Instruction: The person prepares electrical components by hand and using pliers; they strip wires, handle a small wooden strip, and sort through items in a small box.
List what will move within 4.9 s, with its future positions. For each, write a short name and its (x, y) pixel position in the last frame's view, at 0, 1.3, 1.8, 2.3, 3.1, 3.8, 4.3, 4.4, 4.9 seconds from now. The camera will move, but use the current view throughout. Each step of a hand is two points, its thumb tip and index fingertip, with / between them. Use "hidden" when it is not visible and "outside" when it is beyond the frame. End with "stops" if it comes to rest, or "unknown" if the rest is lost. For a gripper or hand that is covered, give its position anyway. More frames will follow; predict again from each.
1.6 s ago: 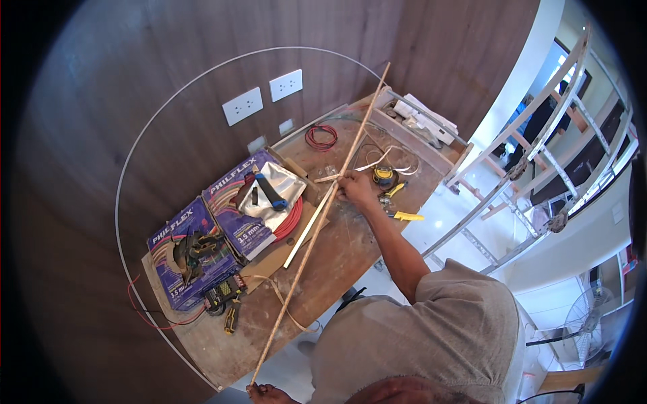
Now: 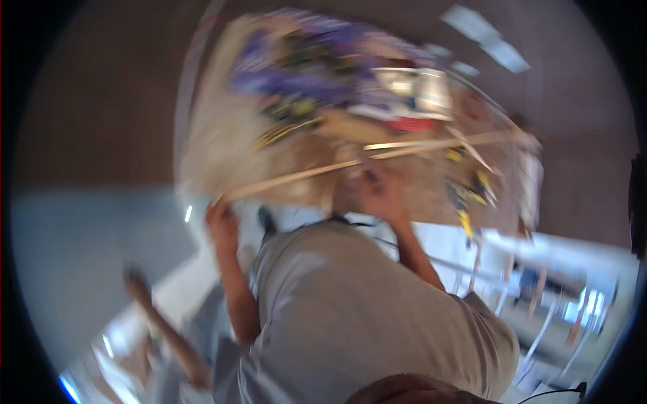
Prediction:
long thin wooden strip: (372, 159) (395, 154) stops
short black wire: hidden (276, 205) (301, 153) (317, 161) (344, 165) (320, 184) (250, 177) (233, 177) (200, 178)
grey and yellow combination pliers: (329, 61) (329, 61) (329, 61) (329, 61) (329, 61) (329, 61) (320, 55) (315, 54) (375, 107)
left hand: (229, 206)/(226, 201) (239, 197)/(248, 184) (264, 141)/(264, 119) (303, 152)/(309, 144) (355, 162)/(356, 161) (324, 184)/(325, 181) (259, 168)/(260, 167) (239, 168)/(240, 167) (206, 173)/(208, 169)
right hand: (356, 172)/(359, 156) (280, 180)/(283, 182) (327, 144)/(328, 152) (336, 162)/(335, 168) (376, 181)/(367, 190) (338, 176)/(338, 176) (327, 62)/(341, 50) (321, 60)/(335, 49) (394, 108)/(367, 109)

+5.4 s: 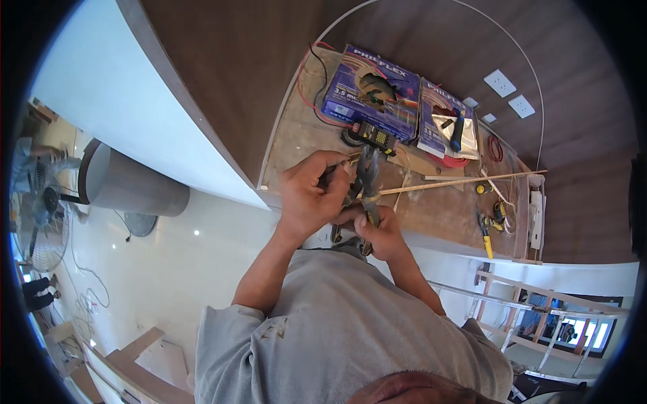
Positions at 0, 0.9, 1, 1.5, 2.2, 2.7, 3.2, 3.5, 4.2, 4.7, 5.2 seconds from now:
short black wire: (332, 172) (326, 176) (328, 175) (331, 178) (318, 191) (319, 193) (321, 193) (318, 197) (314, 199) hidden hidden
grey and yellow combination pliers: (368, 187) (356, 183) (358, 182) (362, 185) (352, 188) (350, 195) (352, 195) (349, 197) (344, 199) (346, 208) (337, 208)
left hand: (342, 161)/(342, 158) (337, 166)/(335, 165) (338, 166)/(336, 165) (339, 172)/(342, 166) (330, 186)/(329, 174) (328, 191)/(329, 181) (332, 188)/(334, 178) (331, 195)/(333, 185) (328, 197)/(329, 193) (330, 204)/(333, 200) (336, 215)/(328, 214)
right hand: (359, 216)/(339, 214) (341, 199)/(351, 184) (344, 199)/(353, 183) (345, 207)/(349, 183) (354, 203)/(362, 178) (356, 204)/(365, 183) (360, 204)/(368, 186) (361, 209)/(368, 192) (348, 218)/(356, 203) (357, 218)/(366, 201) (340, 226)/(348, 209)

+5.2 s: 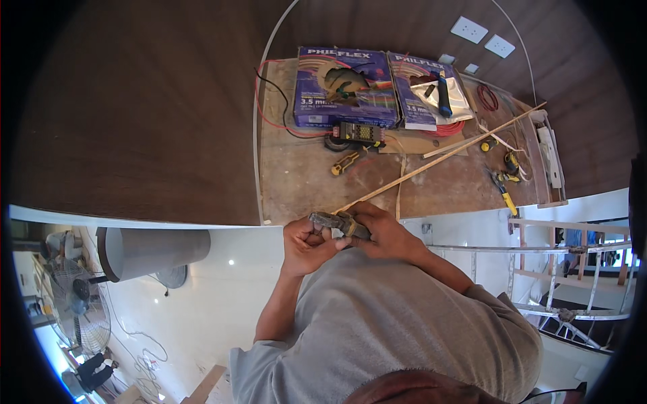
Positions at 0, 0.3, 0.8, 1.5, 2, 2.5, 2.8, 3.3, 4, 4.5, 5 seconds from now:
short black wire: hidden hidden (314, 226) (327, 224) (360, 215) (382, 215) (378, 217) (361, 231) hidden hidden hidden
grey and yellow combination pliers: (341, 223) (343, 219) (407, 187) (354, 163) (372, 166) (388, 172) (382, 171) (368, 179) (347, 215) (427, 181) (462, 173)
left hand: (340, 234)/(332, 235) (344, 218)/(323, 234) (330, 225)/(321, 236) (326, 231)/(325, 223) (356, 220)/(358, 213) (377, 218)/(378, 215) (372, 221)/(373, 220) (361, 241)/(357, 235) (342, 243)/(344, 241) (395, 216)/(395, 211) (449, 202)/(449, 195)
right hand: (349, 240)/(352, 220) (347, 239)/(348, 216) (388, 195)/(381, 198) (336, 216)/(329, 202) (370, 202)/(366, 195) (386, 203)/(385, 198) (383, 205)/(380, 201) (370, 218)/(368, 214) (357, 234)/(358, 217) (429, 202)/(432, 194) (464, 192)/(460, 180)

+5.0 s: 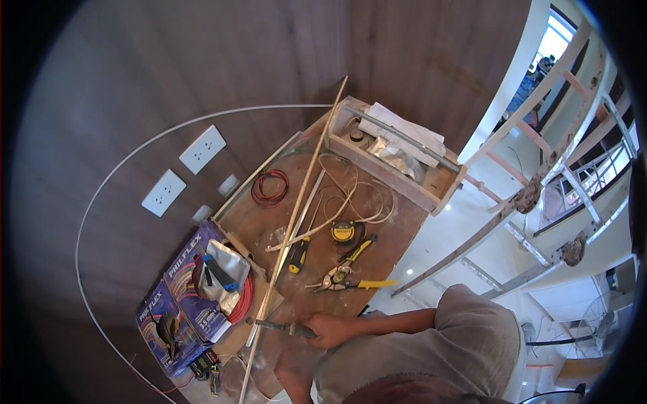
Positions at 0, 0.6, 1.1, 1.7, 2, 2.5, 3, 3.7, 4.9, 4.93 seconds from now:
long thin wooden strip: (287, 236) (287, 236) (287, 236) (287, 236) (287, 236) (284, 286) (279, 294) (275, 303) (266, 323) (266, 324)
grey and yellow combination pliers: (288, 328) (293, 306) (310, 317) (304, 323) (305, 330) stops
left hand: (304, 355)/(299, 348) (307, 331)/(303, 330) (300, 349)/(297, 353) outside outside outside outside outside stops
right hand: (306, 340)/(298, 327) (306, 320)/(291, 303) (309, 329)/(308, 312) (322, 321)/(313, 307) (272, 371)/(257, 366) (246, 398)/(238, 398) (245, 396)/(238, 398) (243, 392)/(233, 396) stops

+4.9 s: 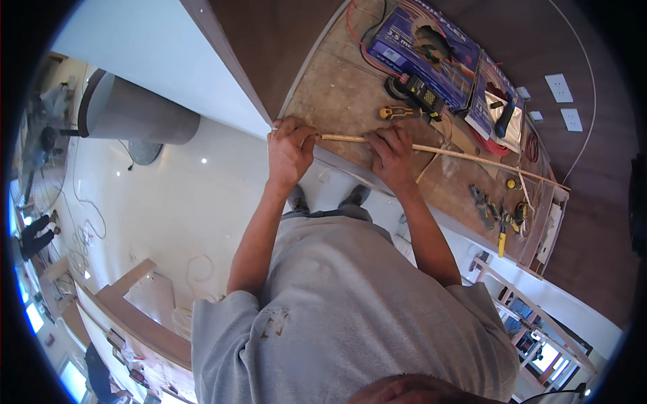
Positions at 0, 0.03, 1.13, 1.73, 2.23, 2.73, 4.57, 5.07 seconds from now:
long thin wooden strip: (445, 153) (444, 152) (439, 153) (439, 154) (440, 153) (541, 173) stops
short black wire: (315, 136) (316, 136) (311, 136) (299, 142) (290, 156) (334, 97) hidden hidden
left hand: (313, 135)/(315, 133) (313, 134)/(315, 132) (311, 132)/(314, 131) (297, 141)/(300, 137) (290, 156)/(294, 155) (336, 97)/(343, 91) unknown
right hand: (373, 145)/(369, 134) (373, 145)/(369, 134) (371, 146)/(367, 134) (371, 147)/(368, 134) (368, 147)/(371, 132) (358, 210)/(359, 197) (485, 264)/(486, 257) (560, 251)/(561, 251)

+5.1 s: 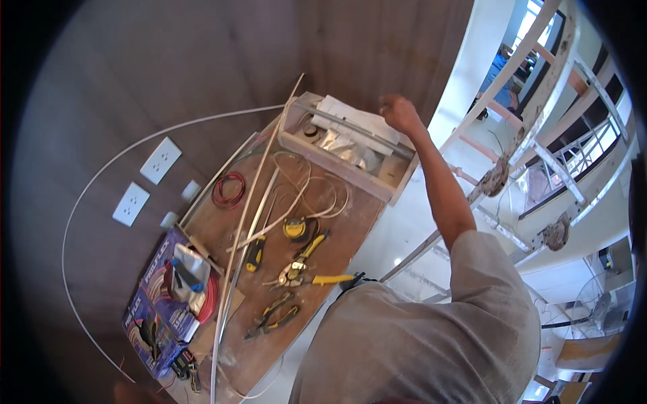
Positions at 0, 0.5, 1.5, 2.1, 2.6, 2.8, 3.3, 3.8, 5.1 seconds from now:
folded white paper sheets: (357, 122) (352, 81) (301, 176) stops
wooden-handled soldering iron: hidden hidden (350, 141) (365, 123) (374, 108) (377, 105) (294, 213) (274, 274) (253, 250)
silver foil pouch: (349, 149) (349, 149) (349, 149) (349, 149) (349, 149) (349, 149) (349, 149) (349, 149) (379, 142)
small coil of thin wires: hidden hidden (328, 118) (328, 118) (328, 118) (328, 118) (328, 118) (328, 118) (373, 113)
right hand: (379, 102)/(382, 95) (370, 87)/(373, 79) (376, 155)/(363, 140) (387, 118)/(386, 114) (395, 103)/(392, 104) (396, 104)/(396, 102) (372, 119)/(368, 116) (355, 144)/(341, 137) (391, 141)/(391, 135)

